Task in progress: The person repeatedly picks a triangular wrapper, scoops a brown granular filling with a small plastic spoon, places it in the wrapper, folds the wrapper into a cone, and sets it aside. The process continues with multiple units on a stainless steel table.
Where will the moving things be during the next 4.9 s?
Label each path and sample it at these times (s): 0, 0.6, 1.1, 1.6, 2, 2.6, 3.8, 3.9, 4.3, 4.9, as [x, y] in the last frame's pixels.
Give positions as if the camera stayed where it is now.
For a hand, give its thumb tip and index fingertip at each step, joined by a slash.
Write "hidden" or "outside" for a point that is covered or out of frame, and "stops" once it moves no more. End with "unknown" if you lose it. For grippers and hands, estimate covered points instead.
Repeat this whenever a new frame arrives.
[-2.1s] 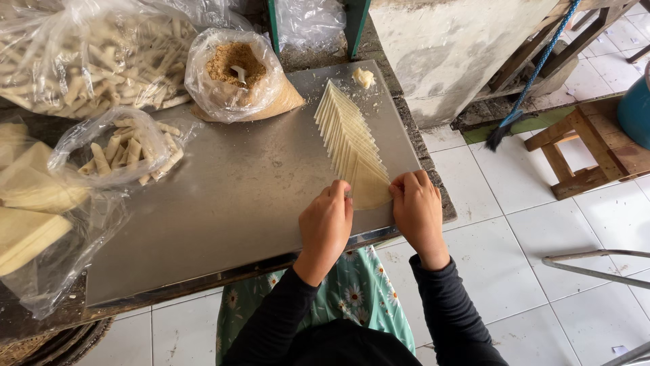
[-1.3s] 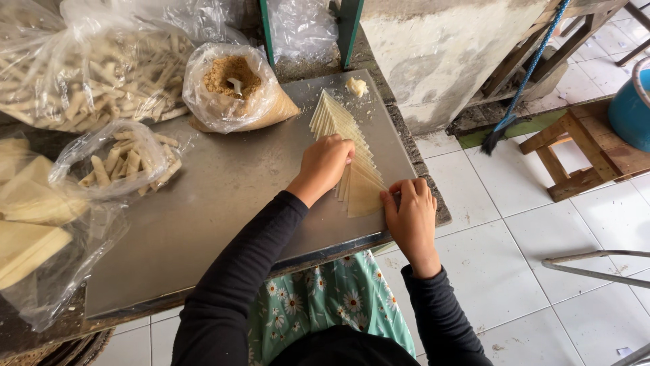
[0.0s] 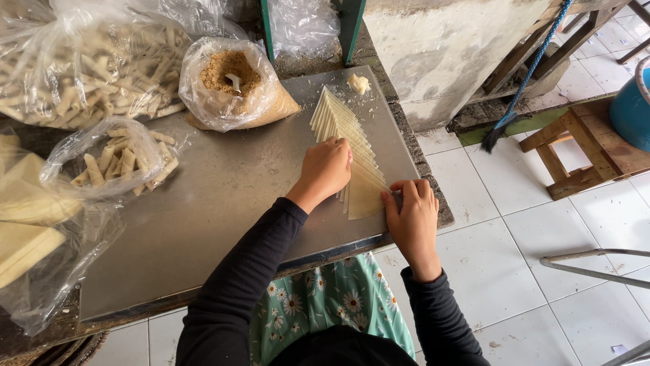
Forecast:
left hand: [347, 155]/[344, 158] [346, 155]/[346, 159] [346, 155]/[345, 157] [338, 144]/[337, 137] [366, 193]/[328, 136] [372, 197]/[333, 142] [368, 193]/[327, 146] stops
right hand: [385, 193]/[394, 190] [389, 191]/[393, 188] [388, 186]/[392, 188] [389, 186]/[393, 187] [407, 122]/[378, 93] [390, 101]/[358, 83] [389, 167]/[354, 163] [389, 164]/[358, 156] [379, 180]/[349, 180] [377, 153]/[345, 163]

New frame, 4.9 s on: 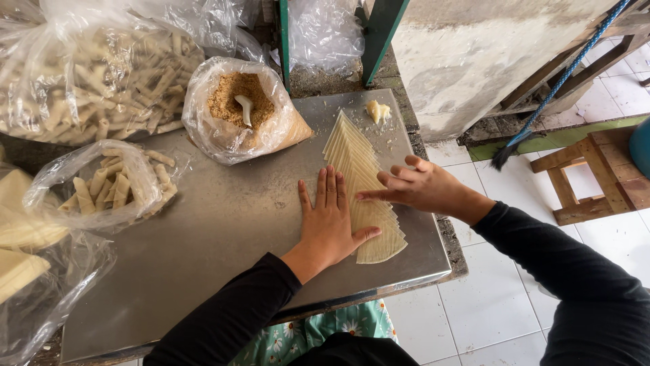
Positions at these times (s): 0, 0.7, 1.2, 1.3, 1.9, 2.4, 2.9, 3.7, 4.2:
left hand: [379, 231]/[338, 175] [379, 231]/[338, 175] [379, 233]/[339, 176] [380, 234]/[338, 176] [373, 223]/[338, 170] [372, 222]/[338, 169] [372, 221]/[338, 168] [363, 209]/[338, 165] [362, 209]/[337, 165]
right hand: [393, 188]/[359, 197] [378, 148]/[345, 148] [398, 127]/[375, 111] [407, 130]/[377, 122] [383, 155]/[355, 145] [377, 154]/[343, 157] [370, 121]/[341, 116] [389, 132]/[379, 123] [381, 140]/[348, 132]

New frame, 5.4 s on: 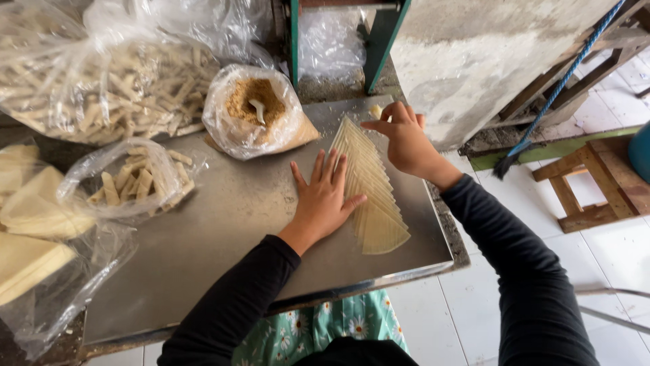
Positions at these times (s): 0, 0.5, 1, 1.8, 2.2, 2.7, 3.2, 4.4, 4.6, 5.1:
small plastic spoon: [259, 110] [259, 110] [259, 110] [259, 110] [259, 110] [259, 110] [259, 110] [270, 82] [269, 81] [300, 156]
triangular pastry wrapper: [382, 233] [382, 233] [382, 233] [381, 227] [395, 173] [325, 157] [281, 195] [274, 199] stops
left hand: [364, 195]/[342, 155] [367, 252]/[365, 228] [367, 249]/[365, 238] [365, 230]/[364, 232] [370, 235]/[370, 226] [329, 247]/[330, 229] [267, 220]/[250, 213] [257, 211]/[246, 192] stops
right hand: [400, 140]/[363, 127] [407, 216]/[372, 203] [422, 228]/[381, 224] [392, 238]/[391, 224] [402, 164]/[401, 162] [330, 142]/[329, 138] [273, 132]/[277, 107] [293, 56]/[286, 62] [305, 60]/[294, 65] [342, 137]/[330, 140]

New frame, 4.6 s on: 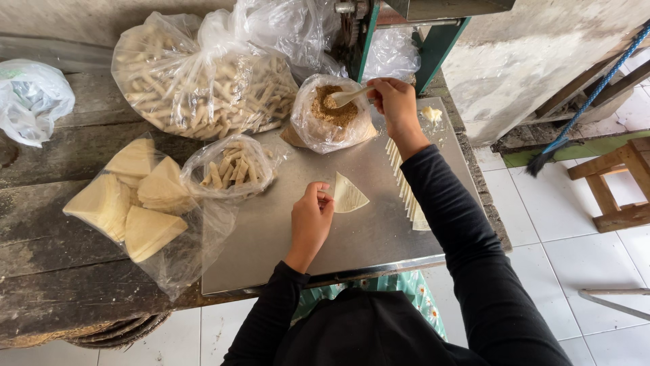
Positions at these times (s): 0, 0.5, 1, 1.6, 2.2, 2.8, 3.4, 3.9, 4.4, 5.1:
small plastic spoon: [345, 97] [372, 159] [359, 190] [361, 198] [366, 102] [342, 110] stops
left hand: [332, 200]/[327, 187] [334, 202]/[325, 187] [333, 201]/[325, 187] [332, 202]/[324, 188] [330, 204]/[325, 188] [340, 201]/[332, 190] [340, 203]/[341, 202] [340, 208]/[342, 203] [338, 200]/[337, 202] [338, 200]/[336, 204]
right hand: [379, 81]/[369, 84] [411, 145]/[400, 148] [387, 190]/[382, 186] [387, 219]/[377, 211] [389, 112]/[385, 100] [364, 202]/[369, 195] [363, 200]/[367, 198] [350, 202]/[349, 191] [348, 200]/[345, 196] [349, 200]/[351, 195]

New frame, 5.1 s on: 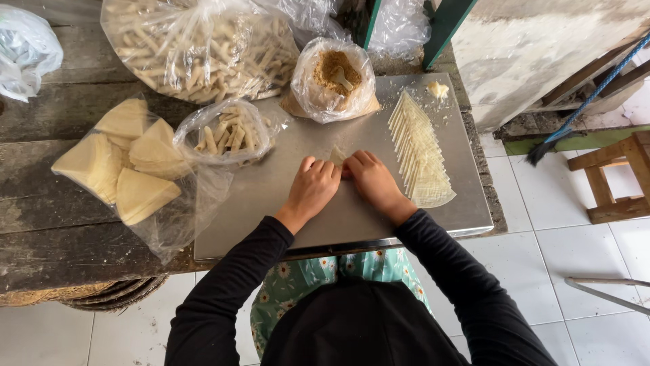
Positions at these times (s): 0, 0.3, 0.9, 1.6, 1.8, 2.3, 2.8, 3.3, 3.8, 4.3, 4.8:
triangular pastry wrapper: [340, 163] [337, 162] [335, 162] [342, 168] [335, 161] [299, 126] hidden hidden hidden hidden hidden
triangular pastry wrapper: [432, 190] [432, 190] [432, 190] [432, 190] [432, 190] [432, 190] [432, 190] [433, 189] [435, 181] [379, 134] [355, 161]
left hand: [334, 174]/[331, 177] [335, 164]/[329, 163] [333, 163]/[327, 163] [336, 170]/[329, 169] [329, 155]/[320, 146] [297, 134]/[288, 138] [393, 201]/[397, 191] [409, 202]/[411, 194] [414, 198]/[415, 185] [374, 197]/[371, 175] [338, 176]/[322, 167]
right hand: [344, 173]/[347, 169] [341, 162]/[348, 157] [340, 163]/[347, 160] [345, 166]/[350, 157] [336, 153]/[342, 137] [405, 160]/[407, 154] [420, 206]/[421, 197] [429, 194]/[430, 192] [437, 170]/[436, 167] [373, 148]/[370, 141] [348, 83]/[354, 72]

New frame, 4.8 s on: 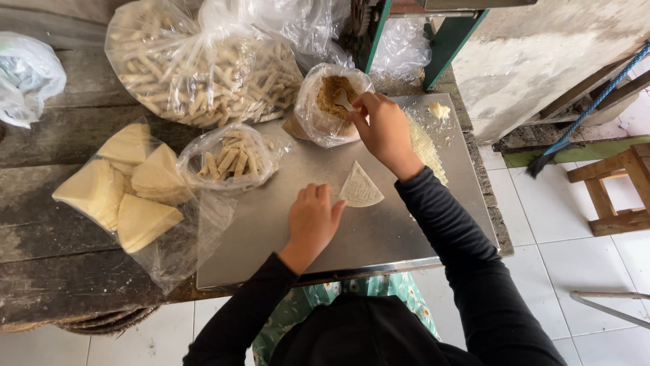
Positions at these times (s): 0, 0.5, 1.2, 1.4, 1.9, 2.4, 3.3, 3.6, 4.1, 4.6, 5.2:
small plastic spoon: [344, 101] [340, 97] [380, 107] [378, 162] [364, 205] [375, 209] [343, 105] stops
left hand: [343, 202]/[327, 194] [351, 195]/[342, 190] [344, 204]/[340, 192] [344, 207]/[338, 195] [343, 208]/[336, 197] [343, 209]/[337, 199] [347, 207]/[346, 208] [349, 207]/[347, 207] [351, 215]/[350, 207] [347, 211]/[346, 209] [349, 203]/[343, 202]
right hand: [352, 114]/[358, 104] [351, 89]/[350, 88] [420, 95]/[409, 99] [417, 147]/[405, 150] [389, 212]/[385, 208] [396, 231]/[388, 223] [371, 167]/[374, 158] [375, 206]/[381, 199] [363, 207]/[364, 198] [358, 217]/[354, 206] [356, 199]/[357, 196]

